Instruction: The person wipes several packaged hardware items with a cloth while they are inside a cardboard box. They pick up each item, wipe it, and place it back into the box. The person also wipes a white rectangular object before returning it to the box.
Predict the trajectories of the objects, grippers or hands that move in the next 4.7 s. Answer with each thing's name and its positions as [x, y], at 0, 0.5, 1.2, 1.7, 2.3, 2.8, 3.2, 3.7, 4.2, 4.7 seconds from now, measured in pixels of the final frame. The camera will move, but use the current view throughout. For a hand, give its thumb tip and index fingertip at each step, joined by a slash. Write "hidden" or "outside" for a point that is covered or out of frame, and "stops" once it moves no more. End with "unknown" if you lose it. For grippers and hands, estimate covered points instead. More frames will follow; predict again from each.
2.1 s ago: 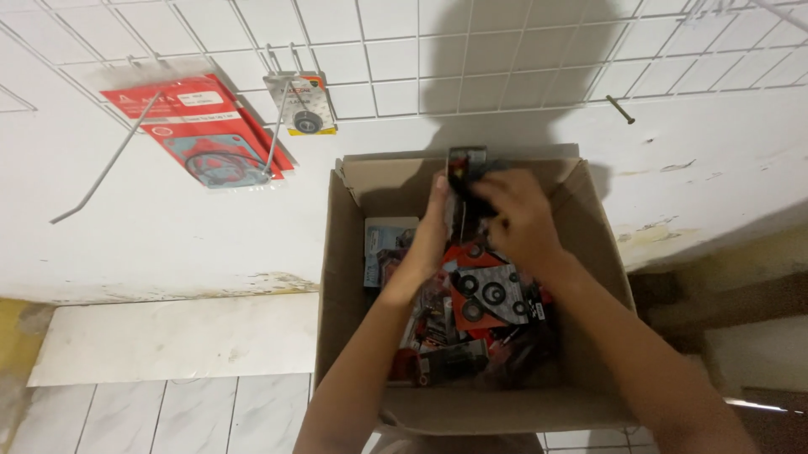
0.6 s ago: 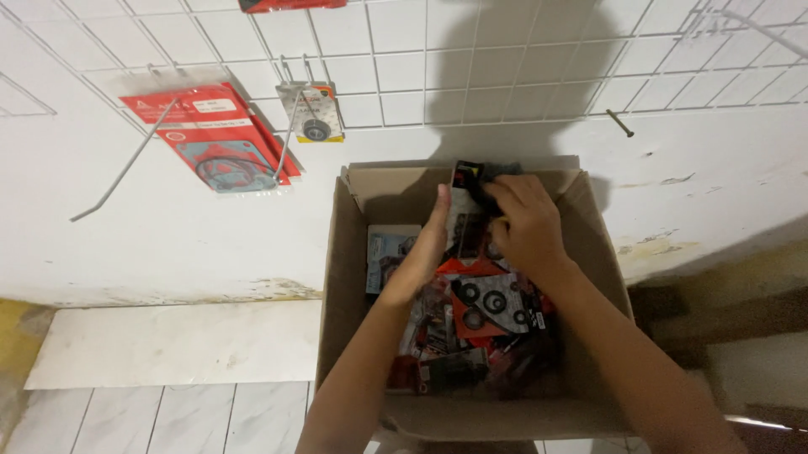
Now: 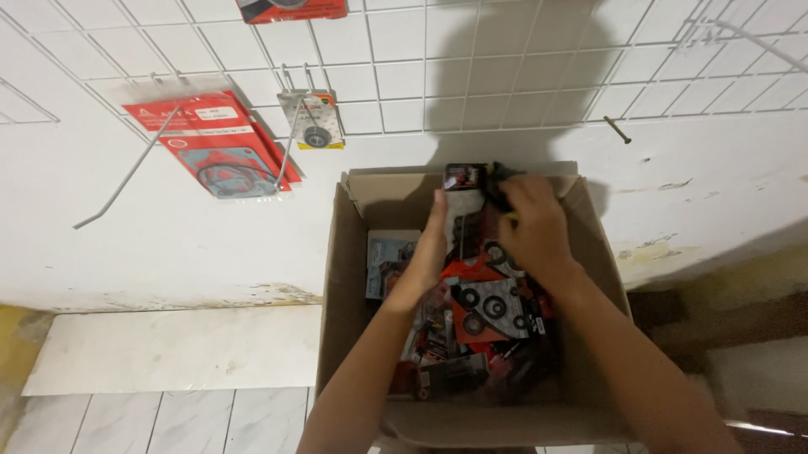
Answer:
red and white package of springs: [466, 219] [461, 224] [466, 220] [464, 215] [469, 215] [474, 207] [469, 208] [458, 202] [473, 201] [445, 199]
dark grey and yellow cloth: [501, 189] [476, 201] [492, 185] [510, 184] [464, 220] [461, 235] [458, 242] [467, 211] [473, 210] [454, 239]
left hand: [435, 181]/[435, 187] [441, 196]/[470, 183] [435, 187]/[441, 193] [426, 187]/[437, 191] [441, 197]/[463, 206] [441, 195]/[469, 224] [444, 193]/[438, 233] [443, 175]/[449, 185] [446, 192]/[469, 200] [412, 188]/[453, 201]
right hand: [510, 210]/[501, 185] [477, 223]/[464, 186] [494, 210]/[494, 176] [505, 197]/[513, 172] [471, 273]/[454, 241] [447, 273]/[442, 263] [440, 295]/[434, 276] [472, 256]/[465, 220] [470, 248]/[464, 223] [457, 291]/[444, 270]

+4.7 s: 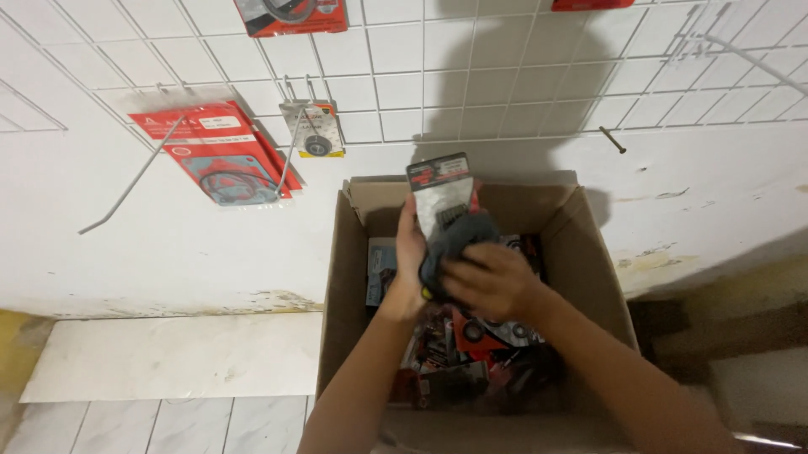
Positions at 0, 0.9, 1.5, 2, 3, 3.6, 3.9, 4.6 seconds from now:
red and white package of springs: [446, 209] [421, 212] [429, 214] [467, 213] [477, 238] [464, 228] [468, 230] [475, 233]
dark grey and yellow cloth: [454, 248] [465, 244] [451, 257] [500, 230] [505, 221] [490, 211] [473, 221] [478, 216]
left hand: [414, 199]/[453, 212] [384, 201]/[421, 182] [395, 190]/[445, 188] [469, 210]/[459, 187] [466, 218]/[475, 202] [447, 204]/[445, 196] [458, 219]/[479, 217] [450, 199]/[453, 190]
right hand: [457, 300]/[444, 279] [457, 260]/[458, 244] [452, 273]/[449, 254] [508, 227]/[506, 204] [512, 215]/[523, 205] [501, 224]/[494, 205] [490, 243]/[474, 222] [489, 257]/[477, 219]

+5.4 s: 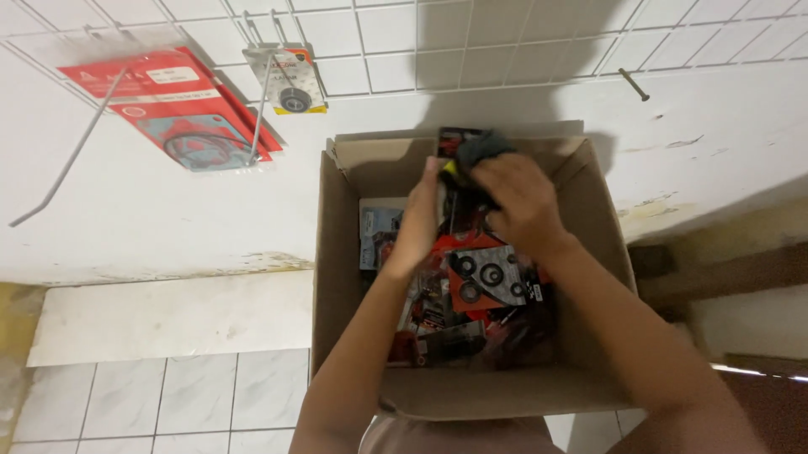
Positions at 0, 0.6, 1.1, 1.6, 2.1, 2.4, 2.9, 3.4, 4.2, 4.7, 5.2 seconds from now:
red and white package of springs: [458, 189] [425, 161] [440, 176] [463, 195] [416, 171] [427, 168] [428, 173] [419, 175] [466, 201] [472, 200] [463, 195]
dark grey and yellow cloth: [476, 161] [464, 179] [467, 169] [485, 151] [448, 212] [439, 230] [435, 238] [439, 222] [479, 169] [499, 160] [495, 157]
left hand: [428, 164]/[459, 153] [393, 134]/[407, 129] [405, 155]/[441, 169] [447, 152]/[448, 147] [375, 147]/[425, 138] [378, 142]/[434, 134] [381, 151]/[447, 144] [375, 157]/[434, 143] [446, 144]/[460, 148] [444, 162]/[450, 166] [437, 150]/[442, 148]
right hand: [488, 191]/[475, 164] [490, 196]/[460, 182] [495, 187]/[473, 171] [501, 163]/[486, 146] [460, 235]/[445, 217] [447, 248]/[429, 234] [438, 269]/[425, 240] [456, 252]/[428, 232] [500, 181]/[483, 163] [506, 174]/[491, 156] [494, 187]/[500, 161]

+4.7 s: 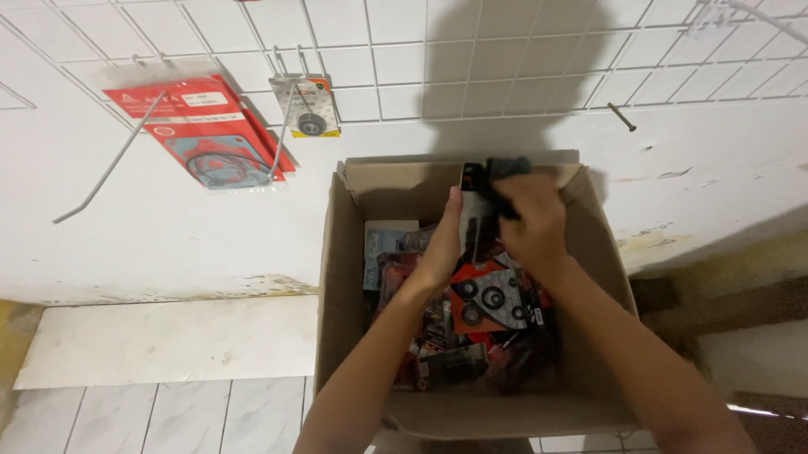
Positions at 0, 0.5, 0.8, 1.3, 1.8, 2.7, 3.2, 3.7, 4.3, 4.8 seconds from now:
red and white package of springs: [476, 219] [468, 214] [472, 227] [473, 213] [461, 205] [469, 224] [474, 214] [462, 208] [450, 204] [447, 209]
dark grey and yellow cloth: [502, 182] [499, 179] [480, 192] [509, 162] [490, 169] [475, 191] [497, 166] [503, 177] [499, 196] [472, 191]
left hand: [451, 182]/[456, 186] [444, 171]/[449, 169] [471, 195]/[466, 181] [458, 170]/[460, 171] [422, 174]/[430, 176] [471, 185]/[459, 182] [455, 168]/[456, 164] [447, 173]/[449, 182] [441, 169]/[431, 175] [436, 161]/[438, 179]
right hand: [509, 196]/[495, 178] [498, 207]/[503, 183] [497, 209]/[479, 190] [518, 184]/[501, 161] [508, 188]/[486, 176] [486, 243]/[465, 198] [510, 190]/[490, 171] [507, 169]/[526, 138] [519, 186]/[530, 144] [463, 213]/[462, 165]

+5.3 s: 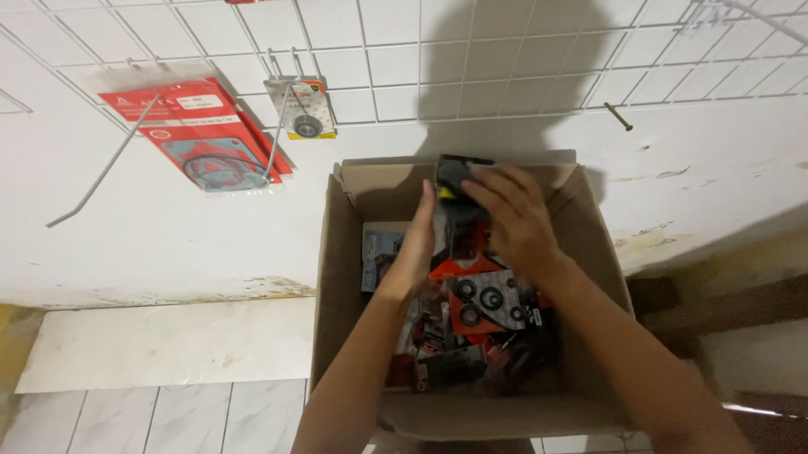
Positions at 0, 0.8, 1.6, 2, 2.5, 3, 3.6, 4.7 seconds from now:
red and white package of springs: [461, 219] [456, 216] [461, 225] [460, 220] [439, 203] [423, 192] [399, 191] [423, 198]
dark grey and yellow cloth: [462, 184] [489, 177] [458, 200] [484, 176] [477, 190] [464, 202] [451, 218] [437, 239]
left hand: [432, 173]/[431, 175] [427, 170]/[422, 175] [425, 193]/[467, 185] [445, 183]/[438, 175] [421, 157]/[415, 164] [381, 166]/[419, 158] [355, 180]/[398, 154] [387, 167]/[449, 178]
right hand: [500, 194]/[465, 177] [527, 189]/[490, 169] [493, 211]/[462, 199] [518, 184]/[487, 172] [511, 203]/[476, 183] [496, 219]/[466, 203] [479, 229]/[452, 220] [469, 238]/[438, 238]

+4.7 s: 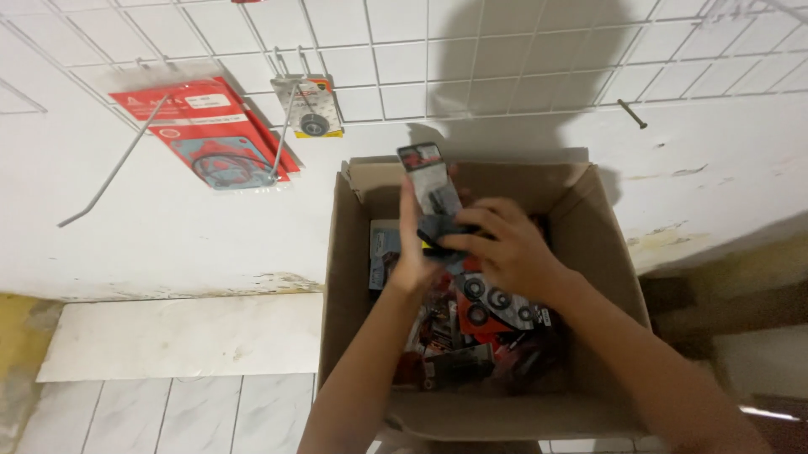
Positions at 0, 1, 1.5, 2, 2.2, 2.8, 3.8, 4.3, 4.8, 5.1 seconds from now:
red and white package of springs: [432, 194] [439, 193] [440, 199] [448, 212] [451, 218] [427, 201] [449, 222] [450, 203] [427, 193] [437, 203]
dark grey and yellow cloth: [446, 236] [480, 195] [495, 217] [522, 248] [479, 258] [464, 239] [468, 197] [460, 231] [445, 239] [466, 193]
left hand: [396, 163]/[458, 174] [477, 221]/[461, 186] [456, 233]/[456, 200] [497, 266]/[496, 196] [458, 277]/[462, 217] [426, 197]/[451, 201] [441, 171]/[438, 176] [426, 178]/[455, 191] [382, 171]/[440, 178] [396, 172]/[456, 176]
right hand: [478, 236]/[446, 236] [483, 226]/[489, 177] [538, 156]/[534, 159] [524, 156]/[507, 165] [529, 164]/[543, 141] [460, 247]/[484, 156] [467, 228]/[474, 184] [464, 262]/[459, 220] [451, 270]/[445, 252] [466, 204]/[461, 197]

